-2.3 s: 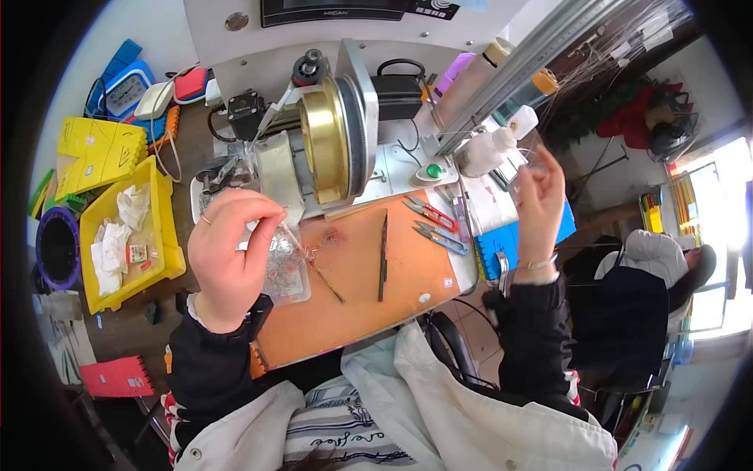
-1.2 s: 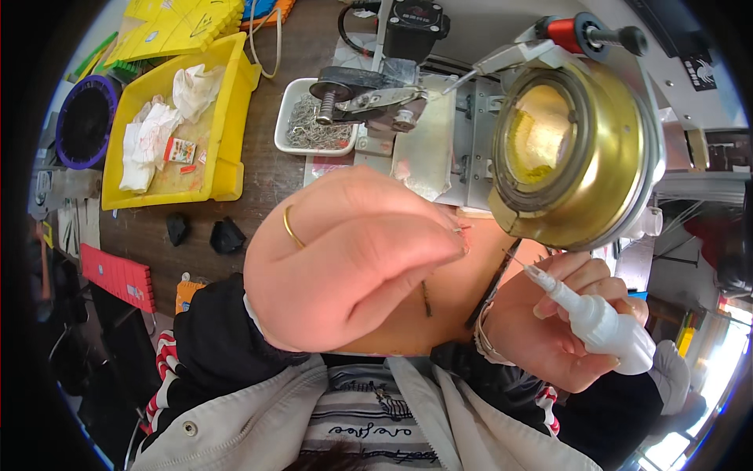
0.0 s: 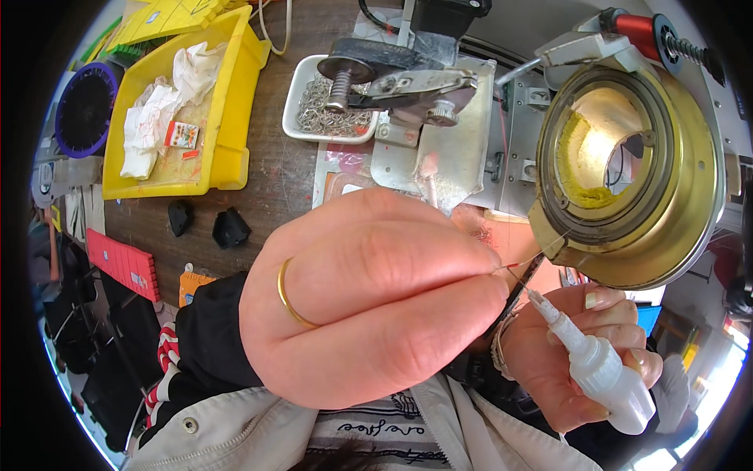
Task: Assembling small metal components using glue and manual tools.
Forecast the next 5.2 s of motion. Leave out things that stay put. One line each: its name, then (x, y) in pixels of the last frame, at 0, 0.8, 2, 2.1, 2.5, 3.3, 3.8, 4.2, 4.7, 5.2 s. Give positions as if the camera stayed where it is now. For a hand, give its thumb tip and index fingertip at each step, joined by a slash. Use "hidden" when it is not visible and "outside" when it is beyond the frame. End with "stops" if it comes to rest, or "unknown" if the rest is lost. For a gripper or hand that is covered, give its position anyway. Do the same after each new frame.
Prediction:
small white glue bottle with needle tip: (606, 379) (604, 374) (694, 398) (719, 356) (701, 241) stops
long dark flat metal blade: (518, 294) (518, 294) (518, 294) (518, 294) (518, 294) (562, 316) (577, 375) (553, 346) (536, 344) (537, 356)
left hand: (458, 283)/(482, 289) (455, 279)/(480, 291) (415, 216)/(440, 226) (424, 212)/(446, 223) (432, 214)/(442, 219) (425, 221)/(444, 234) (455, 255)/(480, 268) (460, 257)/(477, 269) (460, 258)/(481, 266) (453, 255)/(480, 267)
right hand: (585, 450)/(639, 357) (592, 425)/(642, 362) (691, 400)/(714, 356) (715, 348)/(724, 324) (683, 236)/(682, 229) (564, 292)/(557, 274) (610, 458)/(575, 426) (523, 413)/(533, 372) (495, 379)/(510, 356) (537, 398)/(531, 352)

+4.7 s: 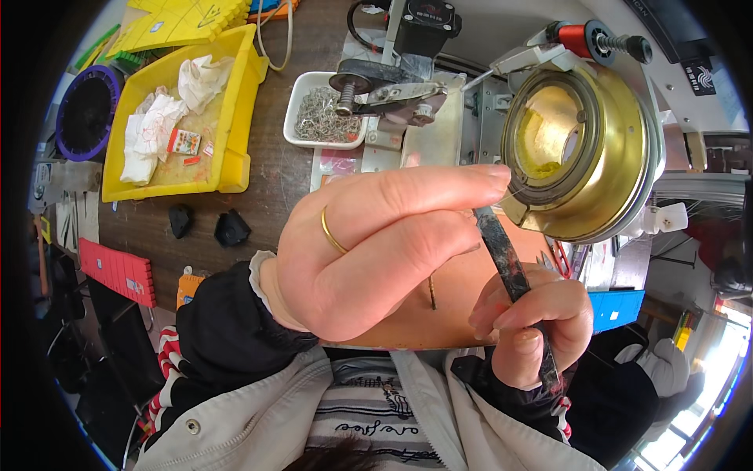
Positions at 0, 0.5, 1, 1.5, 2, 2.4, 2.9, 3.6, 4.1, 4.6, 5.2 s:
long dark flat metal blade: (515, 286) (517, 289) (582, 333) (524, 305) (564, 328) (513, 289) (485, 277) stops
left hand: (445, 231)/(462, 230) (438, 230)/(461, 231) (453, 231)/(461, 229) (447, 227)/(461, 228) (441, 231)/(460, 231) (438, 197)/(449, 194) (494, 51)/(490, 35) (543, 134)/(567, 91) (620, 380)/(641, 385) (588, 237)/(612, 270) (535, 243)/(557, 272)
right hand: (486, 336)/(497, 316) (527, 342)/(515, 314) (587, 375)/(565, 354) (503, 325)/(505, 311) (570, 349)/(550, 336) (513, 289)/(516, 257) (609, 186)/(616, 163) (612, 231)/(615, 216) (608, 388)/(633, 372) (637, 216)/(656, 192) unknown

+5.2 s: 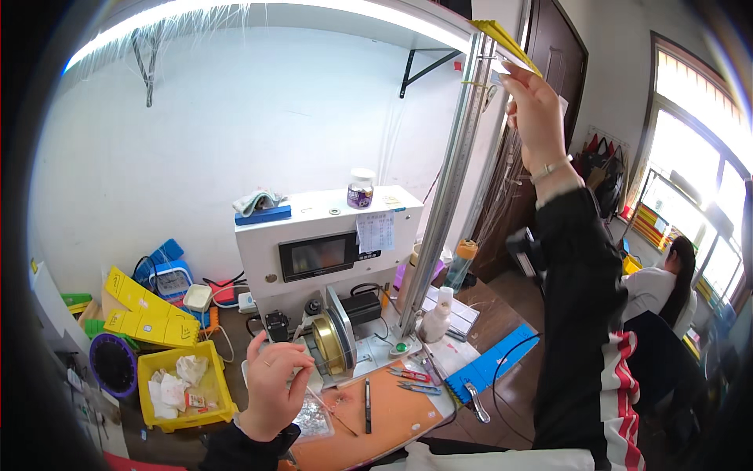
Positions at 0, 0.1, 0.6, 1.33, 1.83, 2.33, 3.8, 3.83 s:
tiny metal hook with thin line: hidden hidden hidden (367, 372) (392, 376) (392, 386) (514, 414) (515, 413)
left hand: (306, 368)/(308, 368) (303, 370)/(306, 369) (305, 367)/(305, 366) (349, 379)/(353, 372) (376, 385)/(378, 378) (377, 389)/(378, 387) (505, 412)/(512, 408) (505, 411)/(512, 408)
right hand: (504, 75)/(498, 71) (480, 70)/(477, 70) (483, 68)/(479, 72) (393, 354)/(394, 350) (409, 375)/(404, 366) (408, 389)/(403, 383) (515, 414)/(512, 412) (517, 413)/(513, 412)

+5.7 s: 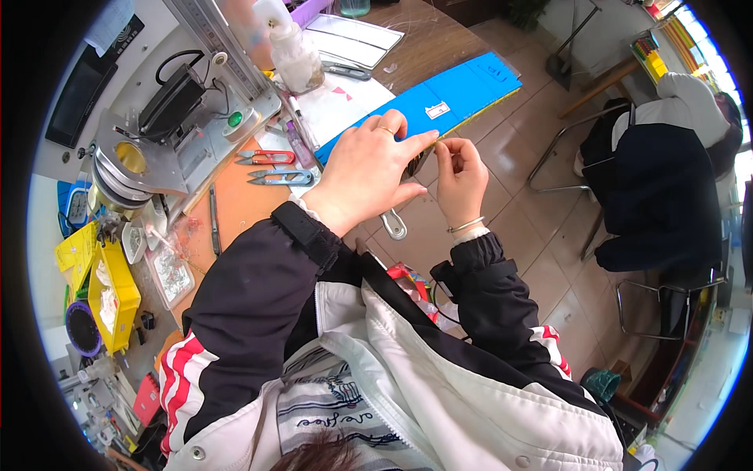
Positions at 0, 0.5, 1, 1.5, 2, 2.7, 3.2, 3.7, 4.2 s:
right hand: (438, 146)/(441, 150) (465, 122)/(471, 120) (465, 120)/(469, 123) (482, 116)/(479, 121) (483, 118)/(485, 122) (466, 117)/(472, 122) (463, 113)/(468, 120) (462, 117)/(468, 118) (460, 112)/(471, 113)

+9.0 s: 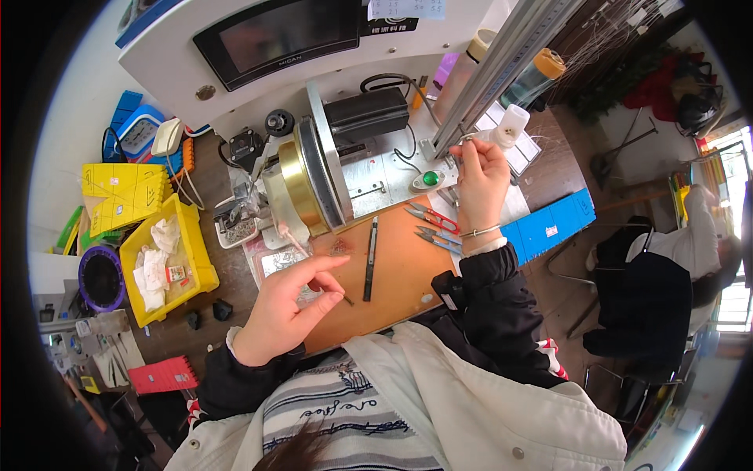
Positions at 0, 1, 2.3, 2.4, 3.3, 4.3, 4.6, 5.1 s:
tiny silver metal hook: hidden hidden hidden hidden (260, 271) (265, 261) (242, 250) (203, 230)
left hand: (336, 296)/(343, 260) (295, 185)/(292, 130) (280, 289)/(283, 276) (282, 286)/(283, 277) (252, 276)/(232, 252) (256, 270)/(248, 255) (215, 250)/(202, 235) (196, 238)/(187, 222)
right hand: (467, 140)/(464, 143) (326, 173)/(317, 170) (341, 283)/(331, 266) (342, 282)/(332, 268) (265, 273)/(269, 277) (271, 261)/(274, 262) (276, 240)/(274, 237) (254, 191)/(252, 184)

